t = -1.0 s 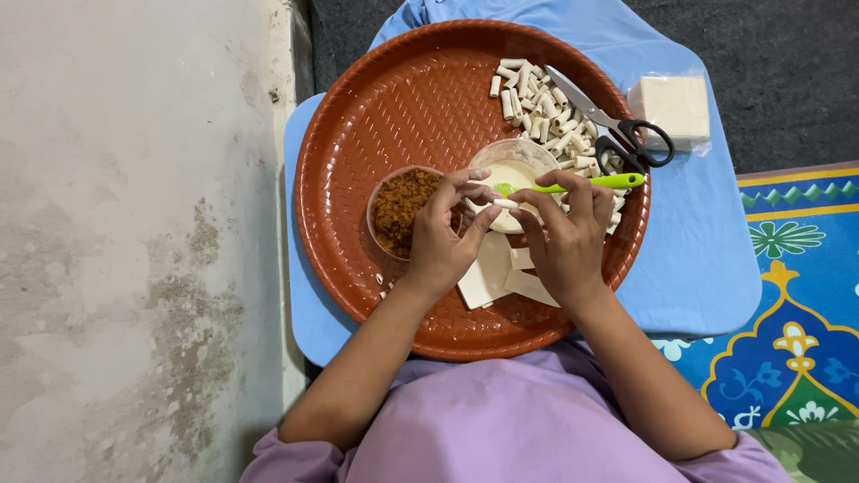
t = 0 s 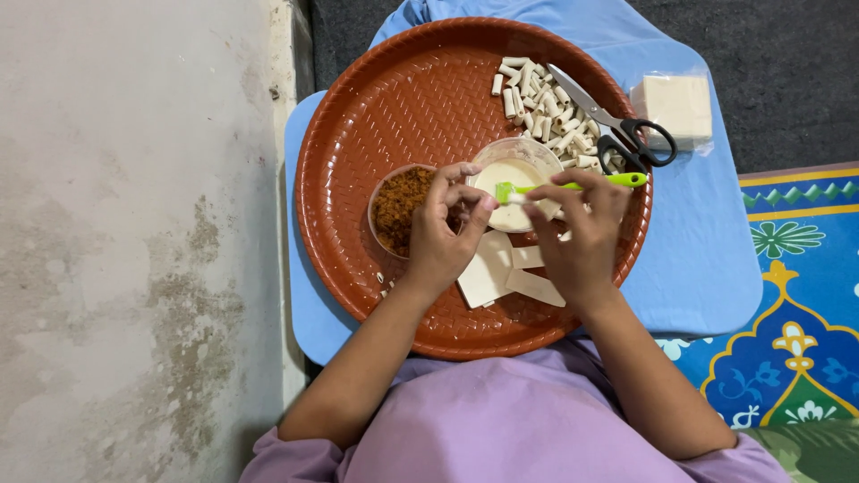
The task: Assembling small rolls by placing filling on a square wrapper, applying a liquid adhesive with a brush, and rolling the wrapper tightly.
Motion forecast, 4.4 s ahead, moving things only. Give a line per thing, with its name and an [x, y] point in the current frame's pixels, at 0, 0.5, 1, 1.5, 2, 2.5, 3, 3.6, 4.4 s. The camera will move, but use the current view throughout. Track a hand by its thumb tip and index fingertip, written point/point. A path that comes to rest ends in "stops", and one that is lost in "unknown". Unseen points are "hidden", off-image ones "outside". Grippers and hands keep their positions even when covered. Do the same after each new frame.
small white rolled wrapper: [517, 197] [630, 204] [611, 199] hidden hidden hidden hidden hidden hidden
white rectangular wrapper strip: [536, 286] [536, 286] [540, 289] [516, 250] [455, 232] [352, 179] [356, 177] [379, 182] [384, 186]
left hand: [488, 200]/[477, 175] [476, 265]/[477, 247] [517, 282]/[506, 254] [494, 254]/[494, 227] [458, 252]/[445, 207] [375, 209]/[372, 196] [386, 209]/[386, 195] [400, 213]/[401, 201] [404, 216]/[399, 201]
right hand: [525, 202]/[529, 198] [637, 215]/[645, 207] [618, 221]/[623, 202] [585, 226]/[584, 214] [485, 230]/[483, 210] [438, 207]/[437, 195] [438, 205]/[440, 199] [423, 204]/[422, 200] [420, 211]/[425, 212]

